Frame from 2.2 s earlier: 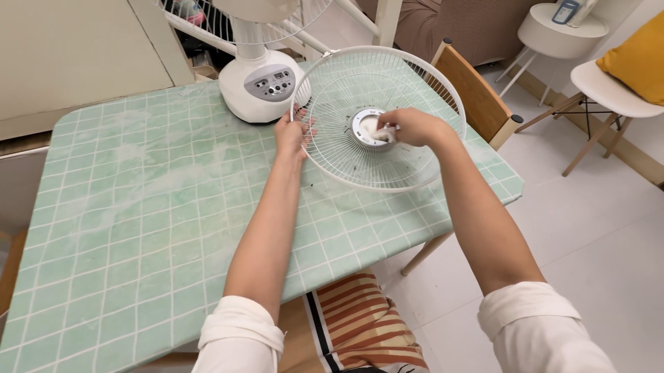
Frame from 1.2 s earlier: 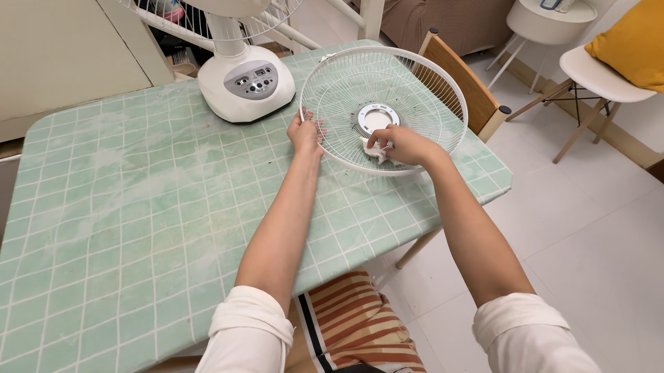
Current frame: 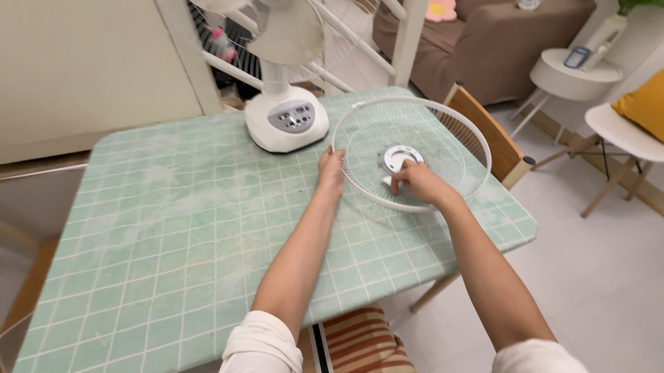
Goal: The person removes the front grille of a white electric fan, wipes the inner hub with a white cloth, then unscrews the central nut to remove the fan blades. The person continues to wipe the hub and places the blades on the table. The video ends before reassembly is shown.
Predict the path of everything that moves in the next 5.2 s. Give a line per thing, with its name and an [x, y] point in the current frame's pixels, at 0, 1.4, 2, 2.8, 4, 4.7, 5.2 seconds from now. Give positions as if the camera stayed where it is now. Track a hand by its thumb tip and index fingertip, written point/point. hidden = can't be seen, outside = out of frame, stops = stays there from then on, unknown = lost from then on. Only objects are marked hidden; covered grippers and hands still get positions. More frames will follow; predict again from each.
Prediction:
white central fan nut: hidden [281, 2] [285, 1] outside outside stops
white three-blade fan propeller: [272, 10] [291, 3] [295, 1] outside stops
left hand: [342, 152]/[340, 145] [255, 44]/[252, 27] [264, 25]/outside [280, 18]/outside [275, 22]/outside stops
right hand: [407, 185]/[396, 192] [301, 38]/[311, 41] outside/[292, 36] [278, 16]/outside [276, 1]/outside [289, 16]/outside [273, 3]/outside

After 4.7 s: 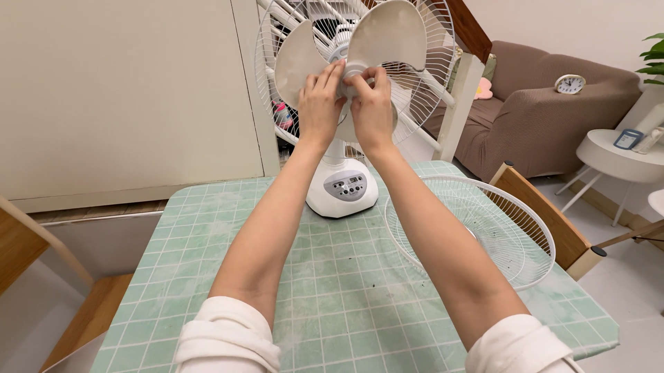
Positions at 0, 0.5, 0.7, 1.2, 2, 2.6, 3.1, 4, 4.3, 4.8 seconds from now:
right hand: [355, 99]/[348, 78] [343, 89]/[363, 80] [348, 97]/[353, 80] [342, 84]/[365, 88] [342, 87]/[366, 84] [348, 97]/[353, 75] [341, 82]/[365, 74] [342, 81]/[366, 82] [348, 96]/[357, 75] [342, 84]/[365, 84]

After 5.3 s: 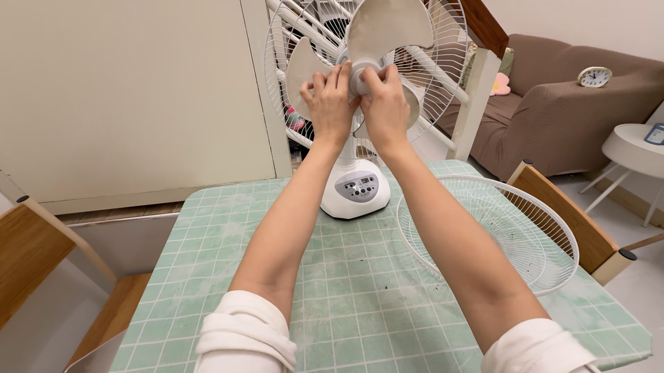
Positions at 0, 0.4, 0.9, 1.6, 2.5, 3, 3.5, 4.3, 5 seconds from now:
right hand: [365, 101]/[365, 80] [354, 85]/[376, 83] [360, 98]/[364, 77] [358, 99]/[362, 80] [363, 99]/[362, 80] [354, 85]/[374, 81] [360, 93]/[368, 74] [356, 87]/[372, 80] [356, 76]/[375, 87]

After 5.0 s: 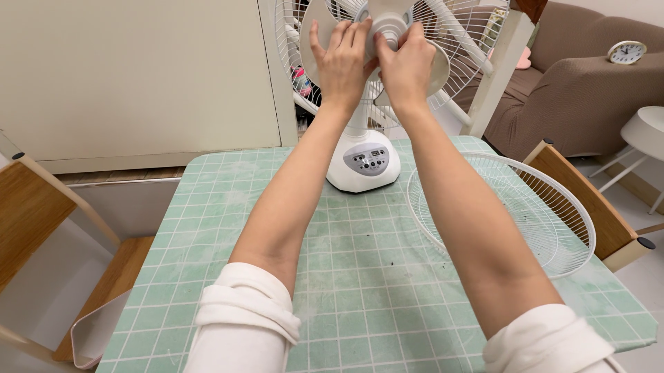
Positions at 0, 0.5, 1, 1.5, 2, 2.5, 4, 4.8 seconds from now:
left hand: [378, 61]/[366, 18] [374, 58]/[368, 17] [370, 54]/[367, 16] [367, 53]/[369, 17] [373, 59]/[367, 17] [376, 60]/[366, 19] [361, 46]/[366, 15] [362, 50]/[364, 20]
right hand: [377, 34]/[397, 47] [374, 46]/[397, 55] [395, 28]/[384, 72] [398, 34]/[382, 65] [378, 37]/[390, 63] [392, 30]/[385, 65] [399, 31]/[379, 70] [398, 37]/[385, 61]

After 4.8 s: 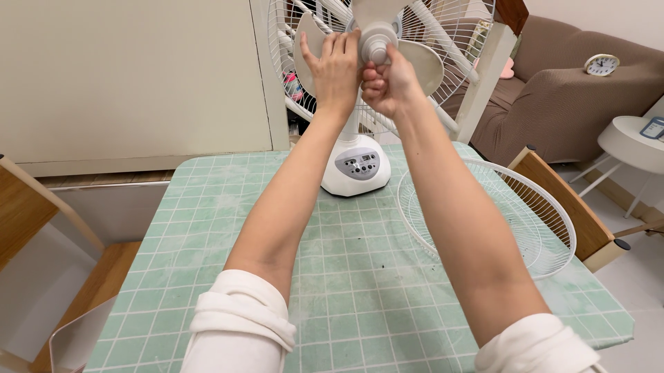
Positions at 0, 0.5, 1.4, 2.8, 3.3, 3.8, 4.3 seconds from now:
left hand: [353, 56]/[355, 28] [366, 66]/[353, 29] [363, 65]/[352, 33] [367, 65]/[352, 35] [369, 65]/[353, 31] [360, 59]/[352, 28] [366, 68]/[355, 33]
right hand: [388, 45]/[375, 67] [362, 46]/[389, 59] [385, 37]/[376, 75] [380, 35]/[375, 69] [363, 40]/[386, 58] [383, 36]/[372, 71] [375, 39]/[379, 68]

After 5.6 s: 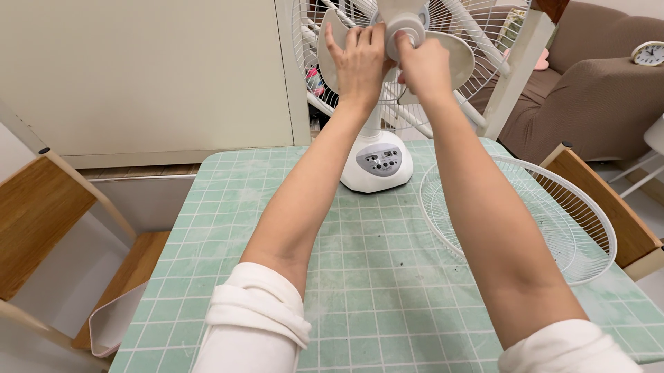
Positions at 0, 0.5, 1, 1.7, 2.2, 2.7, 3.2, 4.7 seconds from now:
left hand: [390, 59]/[380, 24] [390, 56]/[379, 24] [388, 56]/[377, 28] [392, 58]/[378, 29] [380, 49]/[378, 24] [390, 61]/[377, 25] [375, 53]/[376, 29] [391, 54]/[379, 23]
right hand: [399, 34]/[405, 63] [391, 43]/[419, 48] [401, 35]/[398, 65] [393, 41]/[419, 50] [412, 31]/[398, 58] [398, 35]/[413, 62] [409, 32]/[397, 62] [390, 36]/[422, 50]

